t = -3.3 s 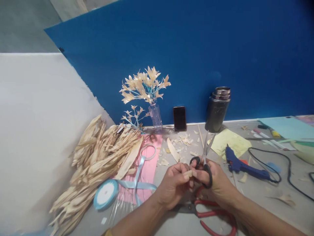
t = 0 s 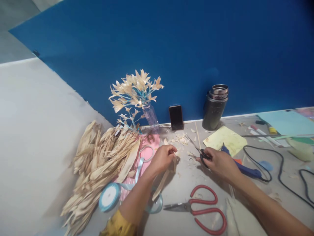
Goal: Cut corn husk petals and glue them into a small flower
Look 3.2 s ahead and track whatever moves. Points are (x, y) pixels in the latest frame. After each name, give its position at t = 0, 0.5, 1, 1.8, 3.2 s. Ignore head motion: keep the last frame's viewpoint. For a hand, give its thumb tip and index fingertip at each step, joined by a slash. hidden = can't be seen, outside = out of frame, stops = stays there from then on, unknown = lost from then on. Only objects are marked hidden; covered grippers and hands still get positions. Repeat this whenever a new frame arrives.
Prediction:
black-handled scissors: (200, 151) (200, 152) (199, 153) (200, 152) (184, 163)
left hand: (172, 156)/(177, 156) (175, 155)/(180, 156) (176, 158)/(179, 158) (176, 148)/(178, 149) (187, 176)/(191, 172)
right hand: (200, 157)/(206, 160) (199, 157)/(207, 160) (199, 159)/(206, 161) (200, 157)/(207, 160) (191, 172)/(188, 172)

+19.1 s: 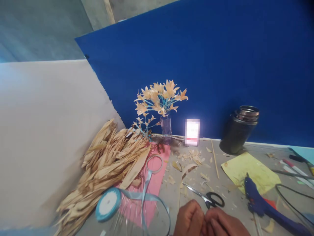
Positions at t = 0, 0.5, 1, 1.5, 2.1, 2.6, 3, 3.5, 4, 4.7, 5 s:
wide curved corn husk piece: (187, 170) (189, 170) (198, 186) (205, 192) (195, 223) (204, 201) (202, 200) (205, 192) (208, 185) (198, 192) (200, 192)
left hand: (205, 210)/(204, 224) (186, 177)/(185, 178) (202, 194)/(196, 200) (204, 205)/(201, 210) (197, 200)/(199, 208) (196, 202)/(194, 209) (204, 193)/(205, 205) (199, 198)/(200, 209) (193, 192)/(194, 204) (194, 194)/(199, 200) (188, 192)/(190, 197)

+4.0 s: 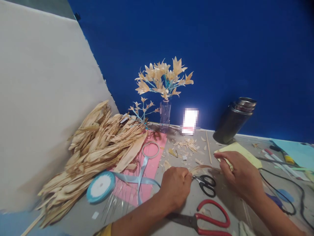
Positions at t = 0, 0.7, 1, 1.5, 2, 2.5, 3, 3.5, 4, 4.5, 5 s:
wide curved corn husk piece: (204, 168) (195, 174) (195, 174) (201, 159) (190, 155) (182, 155) stops
narrow corn husk strip: (170, 188) (170, 188) (170, 188) (170, 188) (167, 182) (188, 179) (193, 191) (190, 193) (189, 179) (183, 179) (188, 181)
left hand: (190, 174)/(189, 185) (191, 175)/(195, 181) (184, 174)/(185, 179) (169, 161)/(162, 165) (172, 173)/(169, 174) (196, 183)/(190, 182) (199, 195)/(190, 192) (199, 197)/(190, 195) (196, 189)/(186, 189) (193, 183)/(183, 185) (200, 187)/(189, 188)
right hand: (217, 161)/(212, 156) (196, 176)/(201, 187) (199, 178)/(203, 188) (206, 164)/(211, 178) (195, 161)/(195, 165) (193, 167)/(195, 170) (206, 178)/(206, 181) (196, 188)/(194, 183) (194, 183)/(189, 174) (189, 179)/(186, 171) (199, 173)/(193, 169)

